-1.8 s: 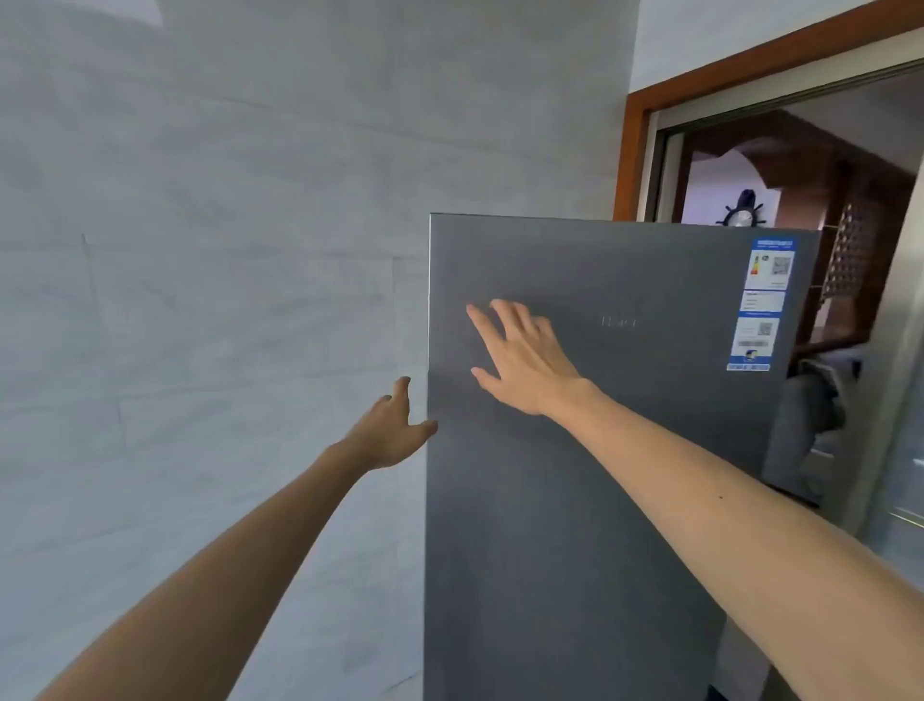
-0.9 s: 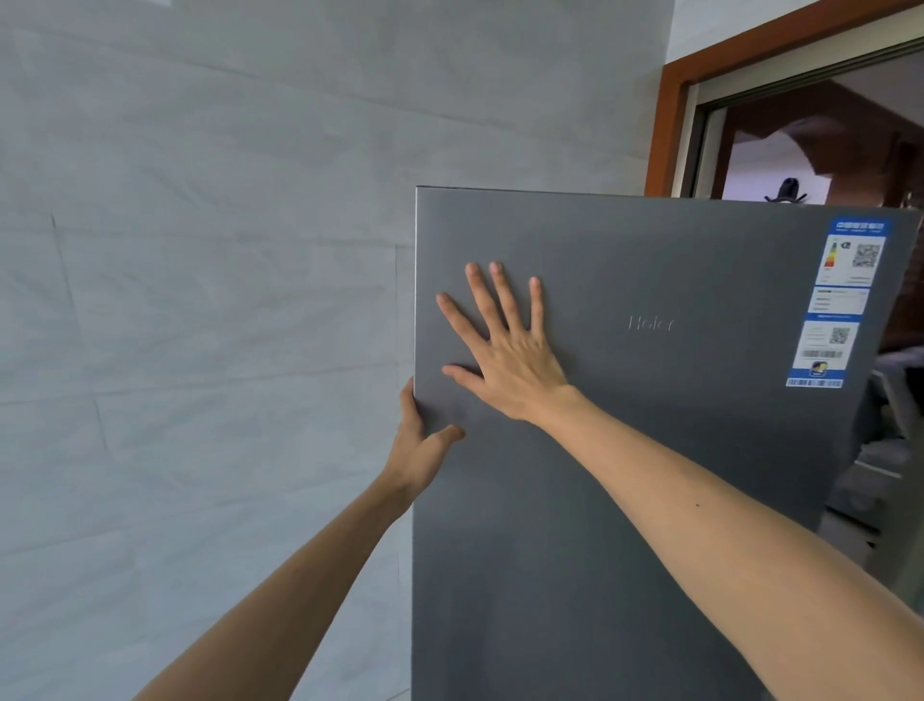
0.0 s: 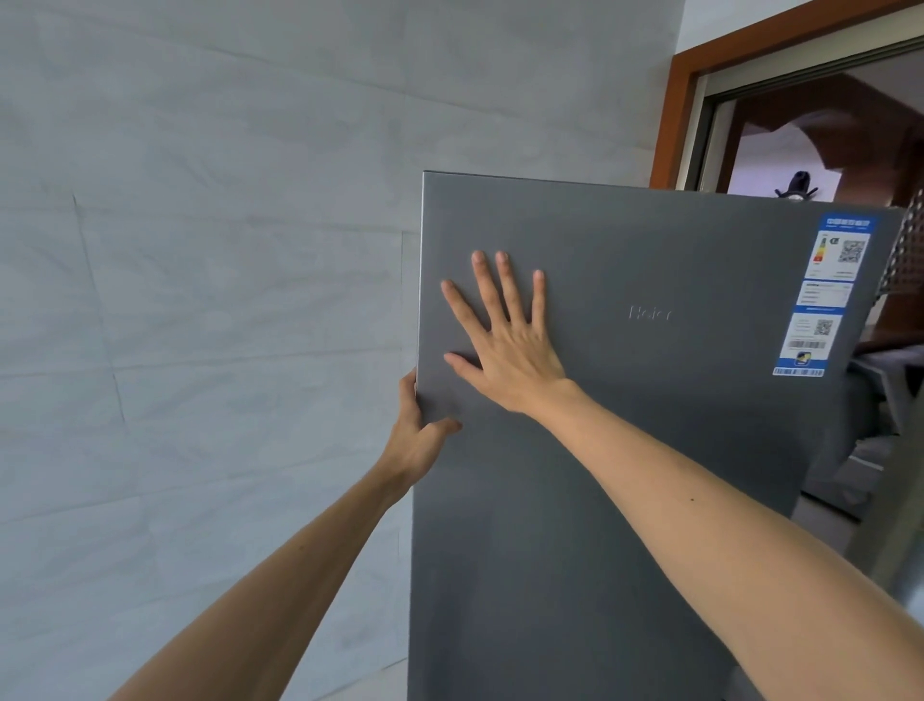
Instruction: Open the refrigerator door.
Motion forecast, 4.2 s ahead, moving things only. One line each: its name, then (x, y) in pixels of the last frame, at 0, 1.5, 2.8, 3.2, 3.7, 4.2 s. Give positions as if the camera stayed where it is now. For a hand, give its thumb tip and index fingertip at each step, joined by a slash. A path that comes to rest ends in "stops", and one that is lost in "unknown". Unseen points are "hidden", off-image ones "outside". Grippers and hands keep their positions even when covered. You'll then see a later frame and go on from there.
gray refrigerator door: (618, 463) (701, 683) outside outside outside outside
left hand: (456, 425)/(432, 375) outside/(616, 549) unknown
right hand: (452, 351)/(457, 279) (774, 549)/outside unknown

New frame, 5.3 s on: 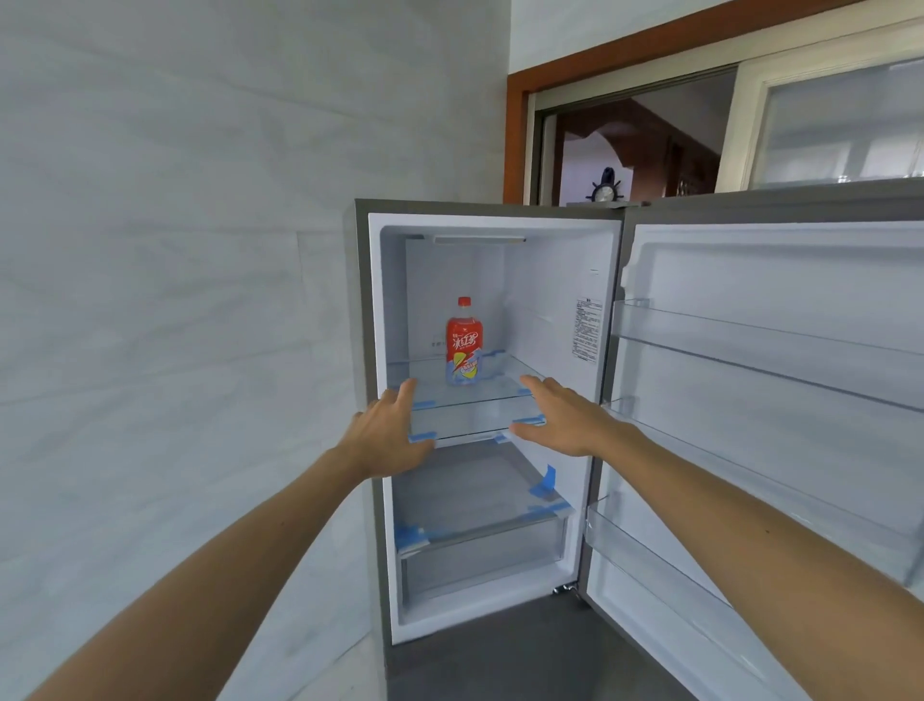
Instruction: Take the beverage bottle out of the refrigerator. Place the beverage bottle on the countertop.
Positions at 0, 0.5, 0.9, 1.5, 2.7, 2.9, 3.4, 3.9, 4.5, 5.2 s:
red-labeled beverage bottle: (463, 345) (463, 345) (463, 345) (463, 345) (470, 333) (476, 328) (480, 338) (452, 347) (284, 389) outside
red bottle cap: (465, 301) (465, 301) (465, 301) (465, 301) (468, 288) (473, 281) (476, 282) (449, 281) (268, 305) outside
left hand: (438, 441)/(416, 381) (491, 395)/(470, 353) (473, 383)/(451, 344) (458, 374)/(438, 344) (468, 357)/(444, 353) (457, 335)/(468, 352) (432, 343)/(454, 368) (390, 356)/(417, 381) (181, 415)/(234, 438) outside
right hand: (509, 425)/(521, 379) (536, 374)/(541, 339) (519, 370)/(524, 340) (474, 340)/(478, 312) (465, 324)/(469, 299) (471, 318)/(474, 293) (479, 328)/(477, 297) (452, 334)/(451, 299) (271, 372)/(271, 326) outside

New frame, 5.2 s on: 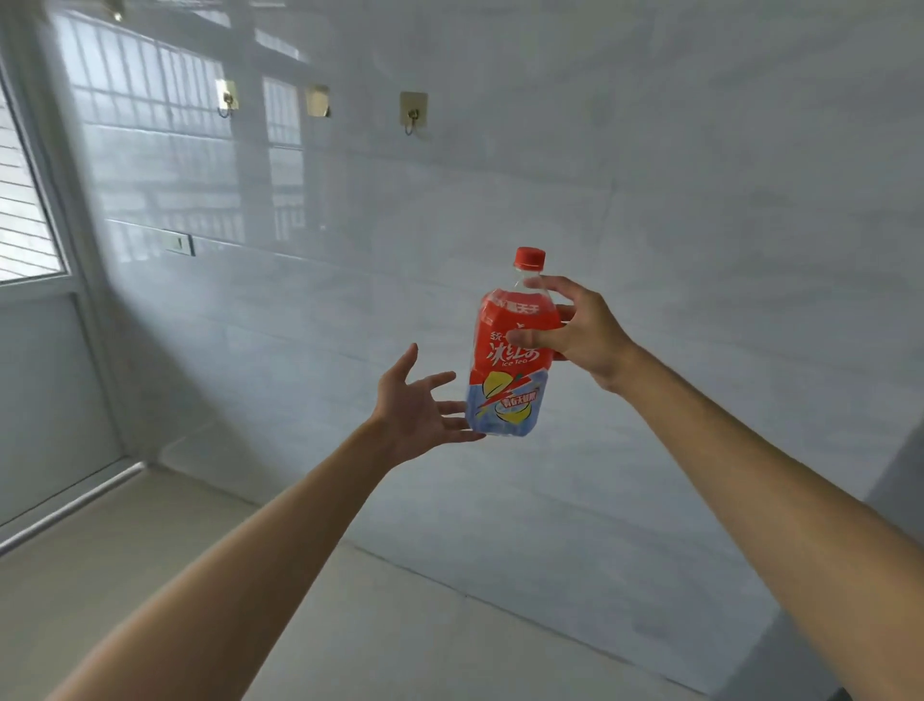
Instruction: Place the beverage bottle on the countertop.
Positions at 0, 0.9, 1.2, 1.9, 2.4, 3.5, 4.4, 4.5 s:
red-labeled beverage bottle: (513, 353) (124, 312) outside outside hidden hidden hidden hidden
red bottle cap: (530, 259) (98, 218) outside hidden hidden hidden hidden hidden
left hand: (423, 347)/(457, 381) (11, 332)/(74, 361) outside unknown
right hand: (510, 331)/(525, 283) (112, 293)/(104, 247) outside unknown

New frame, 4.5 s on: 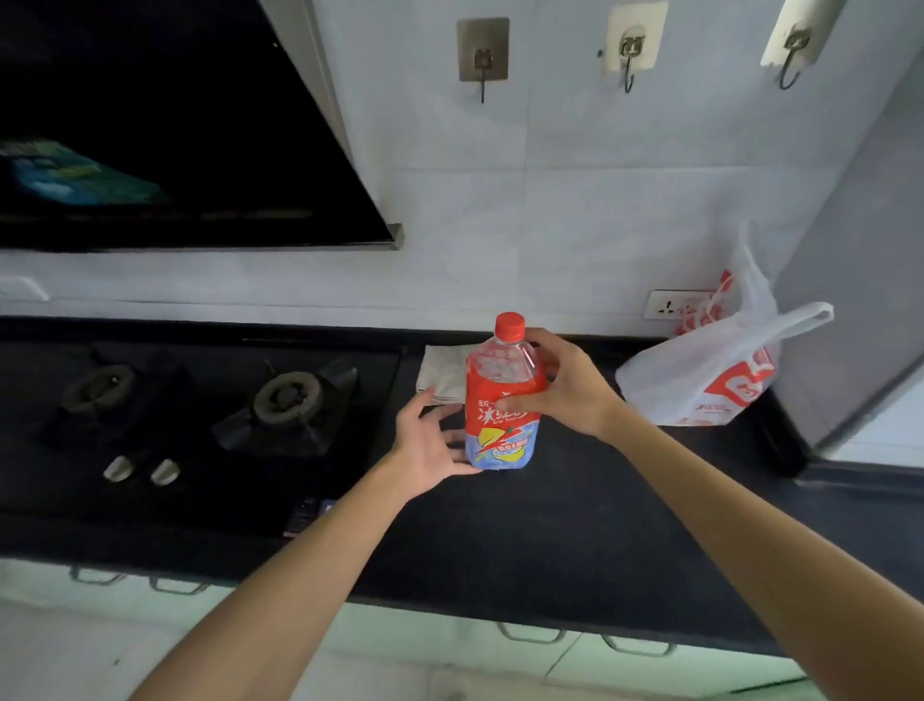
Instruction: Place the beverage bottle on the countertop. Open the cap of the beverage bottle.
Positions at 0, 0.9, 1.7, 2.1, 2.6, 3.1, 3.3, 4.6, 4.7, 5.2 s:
red-labeled beverage bottle: (504, 400) (492, 478) (486, 479) (486, 477) (478, 480) (484, 478) (487, 479) (487, 478) (488, 478) (485, 488)
red bottle cap: (510, 327) (496, 429) (488, 444) (488, 443) (478, 434) (483, 435) stops
left hand: (440, 389)/(469, 409) (441, 461)/(466, 478) (431, 466)/(456, 476) (467, 500)/(472, 462) (488, 491)/(486, 443) stops
right hand: (497, 401)/(507, 342) (483, 487)/(493, 426) (475, 498)/(494, 442) (472, 490)/(489, 434) (463, 428)/(509, 449) (468, 444)/(491, 440) (480, 450)/(471, 421) (470, 443)/(490, 427) (471, 447)/(479, 430) (461, 453)/(459, 434)

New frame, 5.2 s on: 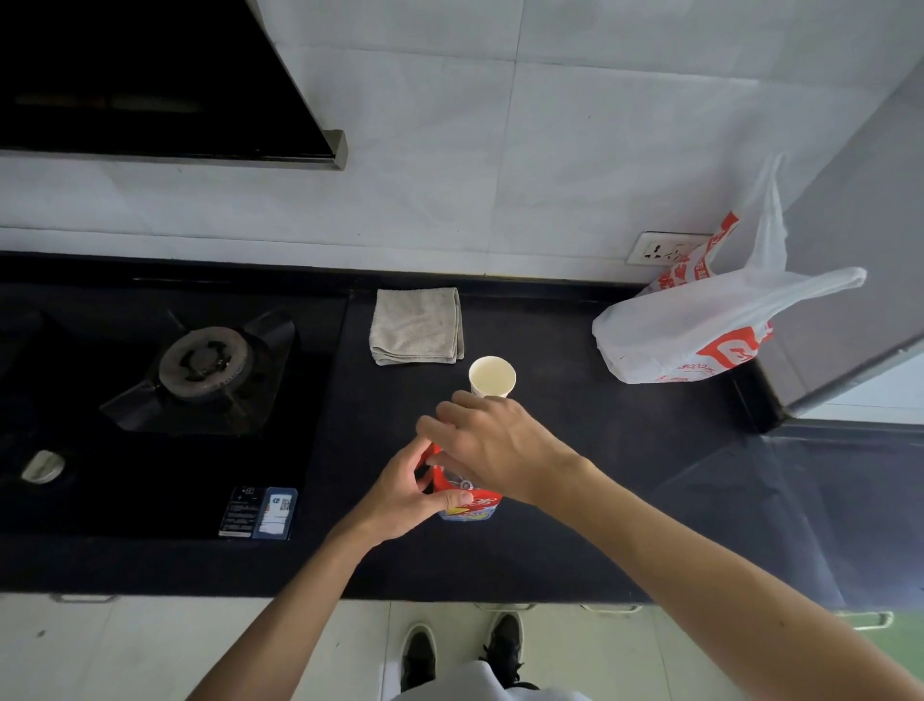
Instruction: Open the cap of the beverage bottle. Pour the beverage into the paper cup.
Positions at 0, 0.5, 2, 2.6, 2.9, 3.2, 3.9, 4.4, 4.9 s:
red-labeled beverage bottle: (466, 484) (472, 475) (480, 466) (479, 462) (478, 464) (478, 463) (484, 424) (473, 339) (470, 307)
red bottle cap: (477, 440) (477, 438) (579, 506) stops
white paper cup: (492, 380) (492, 380) (492, 380) (492, 380) (489, 382) (517, 382) (585, 380) (590, 335) (597, 333)
left hand: (473, 491)/(462, 436) (471, 496)/(463, 435) (479, 494)/(466, 429) (482, 491)/(464, 427) (486, 498)/(462, 425) (493, 499)/(458, 414) (504, 452)/(482, 373) (496, 373)/(521, 266) (493, 342)/(545, 246)
right hand: (441, 454)/(438, 432) (469, 455)/(468, 425) (577, 499)/(575, 454) (484, 417)/(502, 355) (477, 404)/(498, 358) (501, 400)/(526, 352) (572, 406)/(593, 337) (578, 360)/(596, 288) (583, 357)/(601, 284)

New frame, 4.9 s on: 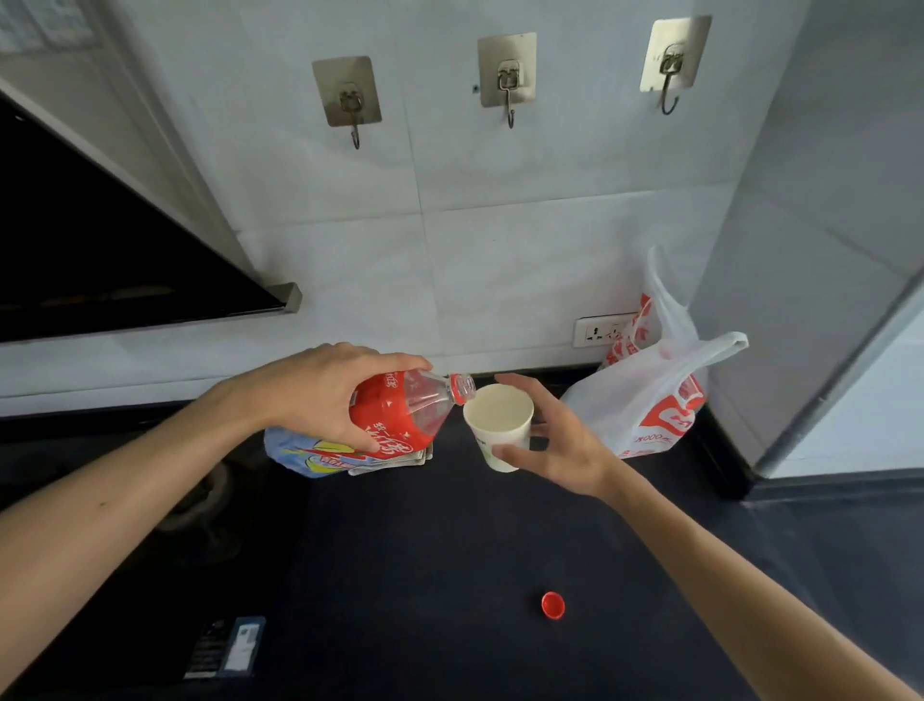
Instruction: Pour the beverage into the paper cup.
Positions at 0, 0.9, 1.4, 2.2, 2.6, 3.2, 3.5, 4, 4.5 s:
red-labeled beverage bottle: (368, 419) (364, 415) (361, 409) (383, 448) (396, 476) (392, 526) (395, 540) (409, 537) (411, 547)
white paper cup: (500, 425) (493, 432) (490, 437) (522, 360) (514, 378) (493, 445) (483, 456) (466, 446) (459, 450)
left hand: (393, 447)/(432, 358) (380, 439)/(435, 364) (374, 431)/(432, 361) (400, 474)/(415, 387) (412, 496)/(403, 416) (407, 553)/(391, 475) (411, 568)/(395, 493) (419, 570)/(404, 501) (420, 581)/(407, 512)
right hand: (492, 448)/(497, 380) (489, 457)/(489, 387) (486, 462)/(486, 396) (514, 381)/(525, 317) (507, 397)/(518, 339) (489, 470)/(499, 412) (479, 482)/(488, 427) (461, 472)/(472, 423) (455, 475)/(465, 431)

